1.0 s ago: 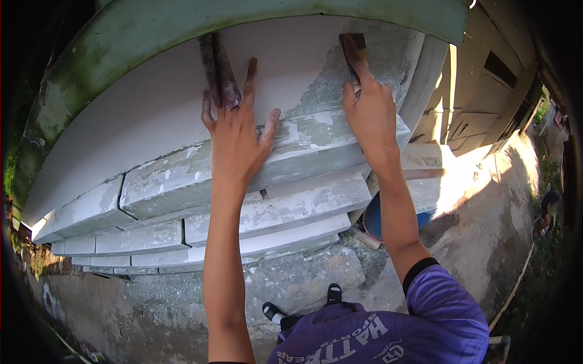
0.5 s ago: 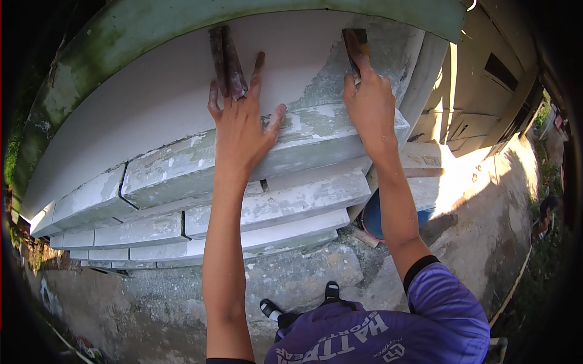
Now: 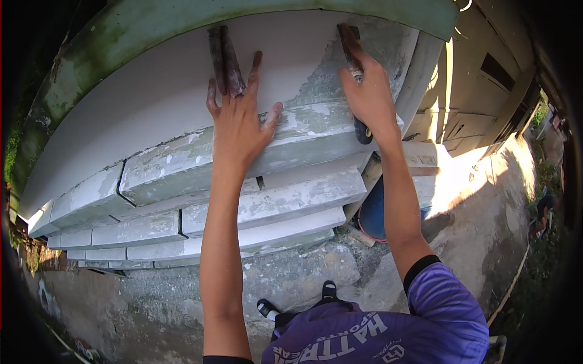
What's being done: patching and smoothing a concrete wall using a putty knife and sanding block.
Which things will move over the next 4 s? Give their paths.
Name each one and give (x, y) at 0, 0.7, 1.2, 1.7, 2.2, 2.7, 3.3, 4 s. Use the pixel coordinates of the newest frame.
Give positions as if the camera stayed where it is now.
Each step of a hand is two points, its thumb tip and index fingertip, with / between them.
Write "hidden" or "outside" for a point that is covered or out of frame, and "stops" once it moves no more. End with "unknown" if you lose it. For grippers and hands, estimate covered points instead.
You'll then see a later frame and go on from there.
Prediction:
putty knife with dark handle: (356, 73) (418, 159) (365, 278) (379, 259) (390, 249) (422, 192) (404, 85) (400, 59)
folded reddish sandpaper: (226, 62) (220, 68) (209, 91) (332, 101) (345, 154) (203, 148) (212, 137) (208, 142)
left hand: (280, 103)/(260, 57) (269, 110)/(255, 63) (266, 118)/(237, 91) (389, 140)/(349, 109) (395, 178)/(381, 150) (247, 168)/(241, 147) (246, 162)/(236, 140) (239, 162)/(229, 148)
right hand: (348, 62)/(349, 30) (417, 151)/(436, 125) (362, 270)/(363, 272) (378, 256)/(377, 254) (390, 257)/(388, 253) (427, 203)/(429, 184) (424, 105)/(430, 96) (411, 65)/(420, 58)

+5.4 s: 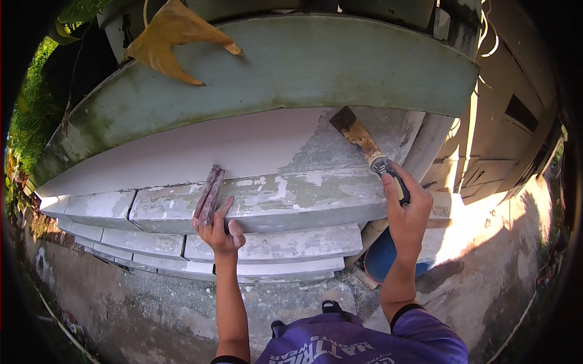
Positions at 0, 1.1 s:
putty knife with dark handle: (375, 157) (346, 168)
right hand: (384, 178)/(390, 167) (341, 187)/(355, 161)

